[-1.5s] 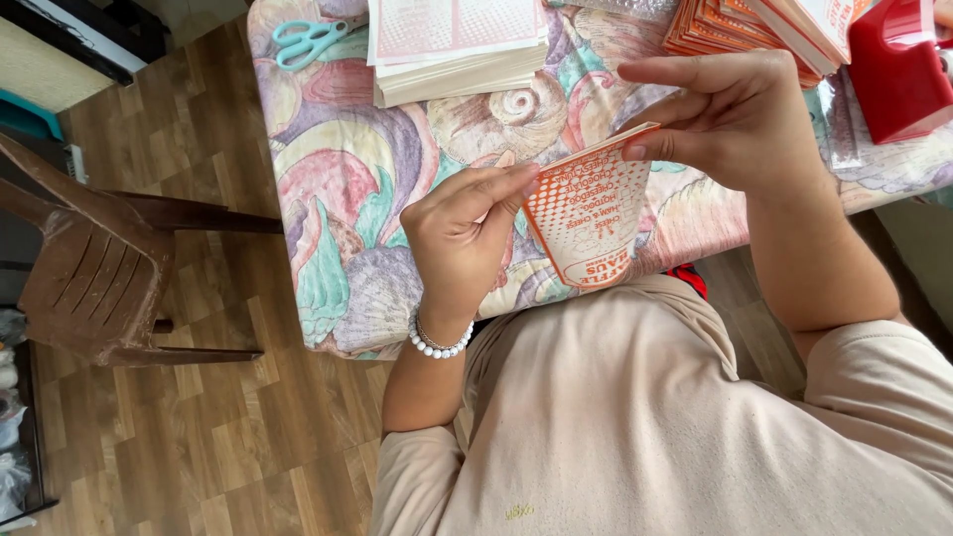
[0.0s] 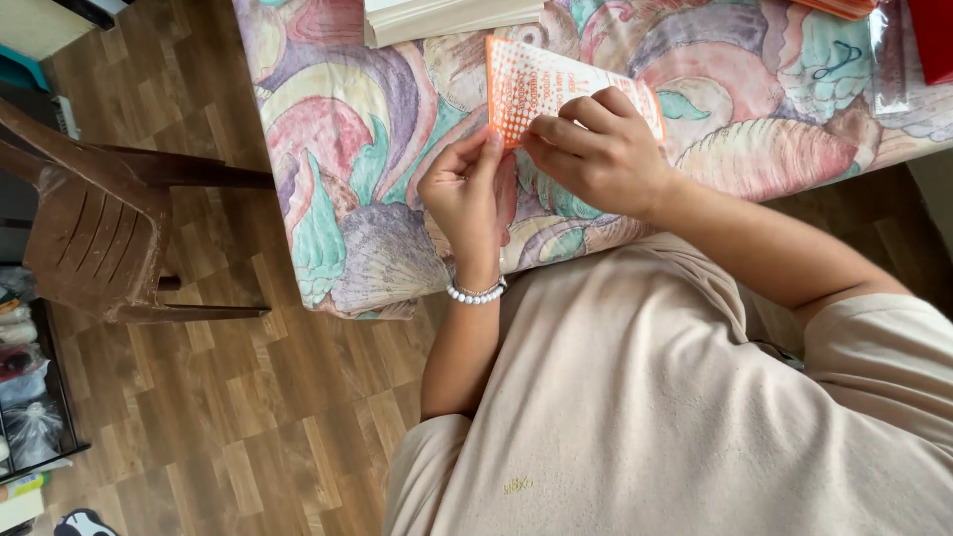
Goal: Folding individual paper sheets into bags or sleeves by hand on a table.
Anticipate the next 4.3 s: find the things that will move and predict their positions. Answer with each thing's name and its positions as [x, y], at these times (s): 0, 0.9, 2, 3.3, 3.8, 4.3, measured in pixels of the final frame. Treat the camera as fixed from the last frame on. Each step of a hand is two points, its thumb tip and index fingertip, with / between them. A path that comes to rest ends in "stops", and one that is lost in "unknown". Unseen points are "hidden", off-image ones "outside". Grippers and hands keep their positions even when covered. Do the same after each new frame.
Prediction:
orange and white printed Waffle Haus paper sleeve: [573, 95] [586, 101] stops
left hand: [495, 136]/[492, 130] [535, 167]/[517, 115] [547, 171]/[525, 120] stops
right hand: [528, 136]/[537, 142] [569, 155]/[582, 155] [589, 148]/[580, 151] [591, 152]/[584, 159] [557, 109]/[538, 90] [614, 99]/[626, 76]

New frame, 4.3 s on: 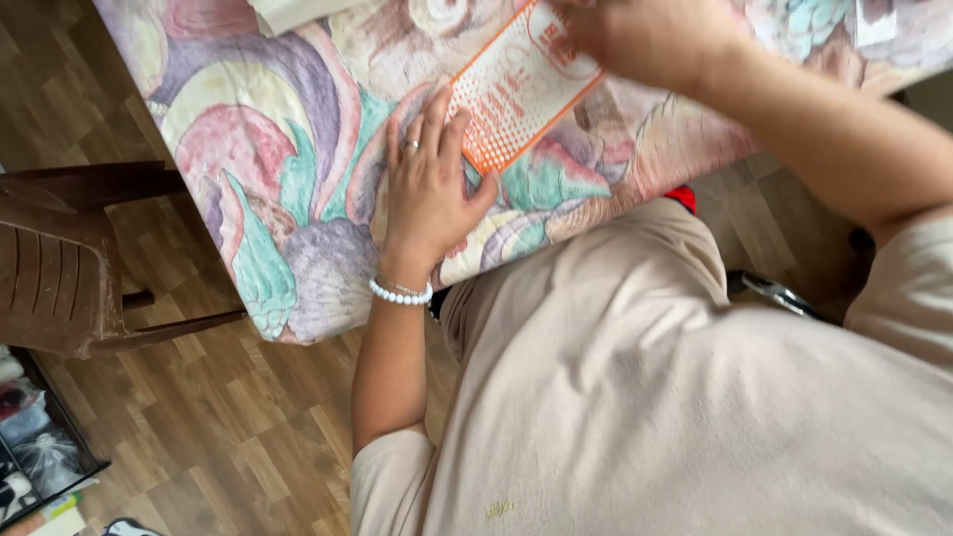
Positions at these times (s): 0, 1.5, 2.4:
orange and white printed Waffle Haus paper sleeve: [524, 83] [525, 89] outside
left hand: [492, 173]/[469, 115] [490, 185]/[464, 118] [401, 147]/[349, 96]
right hand: [559, 71]/[569, 42] [556, 24]/[569, 6] outside

